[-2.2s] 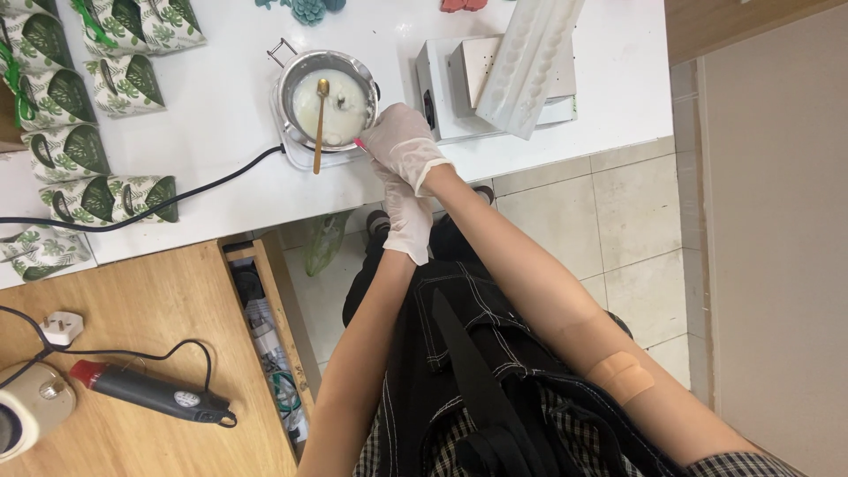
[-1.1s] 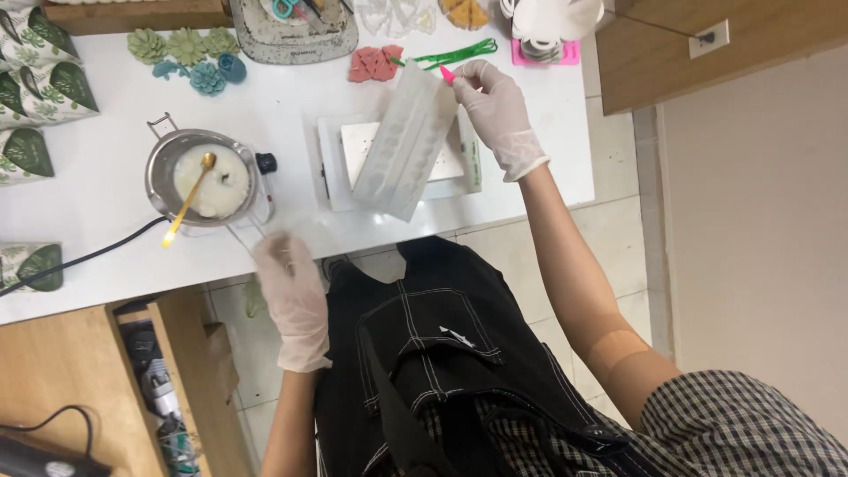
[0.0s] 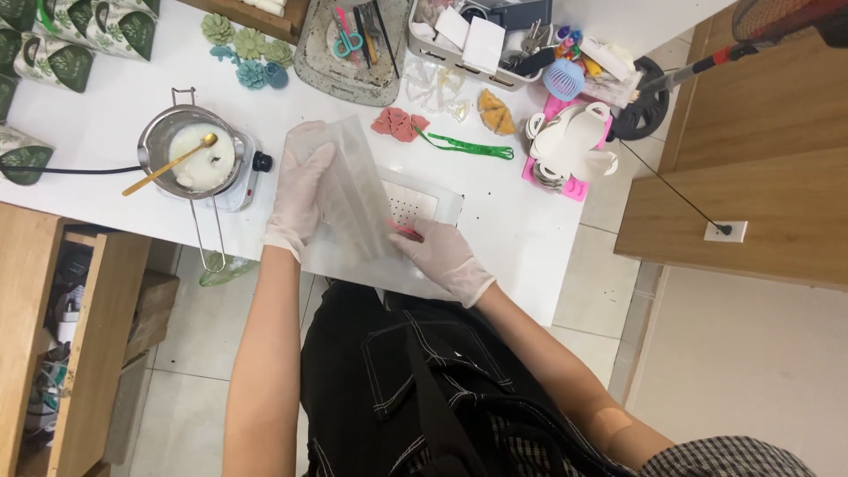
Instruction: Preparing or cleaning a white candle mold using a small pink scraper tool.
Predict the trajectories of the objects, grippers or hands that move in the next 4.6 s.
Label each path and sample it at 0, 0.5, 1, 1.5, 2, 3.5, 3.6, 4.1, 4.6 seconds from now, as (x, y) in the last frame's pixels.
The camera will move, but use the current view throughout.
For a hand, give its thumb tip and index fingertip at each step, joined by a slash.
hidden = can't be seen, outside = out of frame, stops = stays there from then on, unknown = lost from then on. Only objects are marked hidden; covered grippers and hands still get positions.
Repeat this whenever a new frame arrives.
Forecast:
translucent white candle mold: (355, 188) (365, 202) (370, 205) (367, 207) (366, 204) (360, 204) stops
small pink scraper tool: (404, 231) (380, 132) (374, 129) (372, 139) (373, 138) (366, 152) (364, 157) (364, 179) (367, 191)
left hand: (329, 150)/(320, 125) (363, 153)/(365, 136) (369, 156)/(371, 144) (366, 157)/(371, 138) (366, 160)/(367, 145) (346, 142)/(361, 129) stops
right hand: (394, 238)/(410, 237) (393, 138)/(395, 128) (387, 137)/(384, 129) (383, 151)/(374, 141) (383, 146)/(376, 136) (377, 155)/(373, 152) (376, 163)/(376, 161) (374, 181)/(372, 179) (384, 196)/(375, 191)

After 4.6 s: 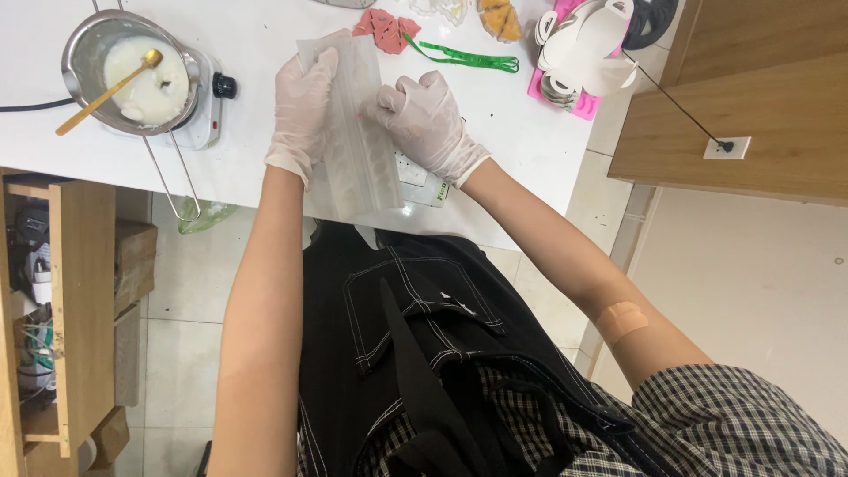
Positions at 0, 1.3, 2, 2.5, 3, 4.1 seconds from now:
translucent white candle mold: (351, 126) (351, 122) (353, 125) (356, 114) (355, 113) (384, 116)
small pink scraper tool: (363, 113) (375, 107) (369, 134) (368, 142) (370, 152) (367, 90)
left hand: (331, 51)/(346, 35) (346, 74)/(344, 62) (349, 79)/(348, 73) (347, 69)/(346, 67) (345, 66)/(343, 67) (324, 92)/(302, 64)
right hand: (383, 117)/(372, 112) (388, 111)/(381, 99) (381, 140)/(376, 135) (380, 143)/(380, 139) (384, 152)/(385, 150) (382, 100)/(367, 100)

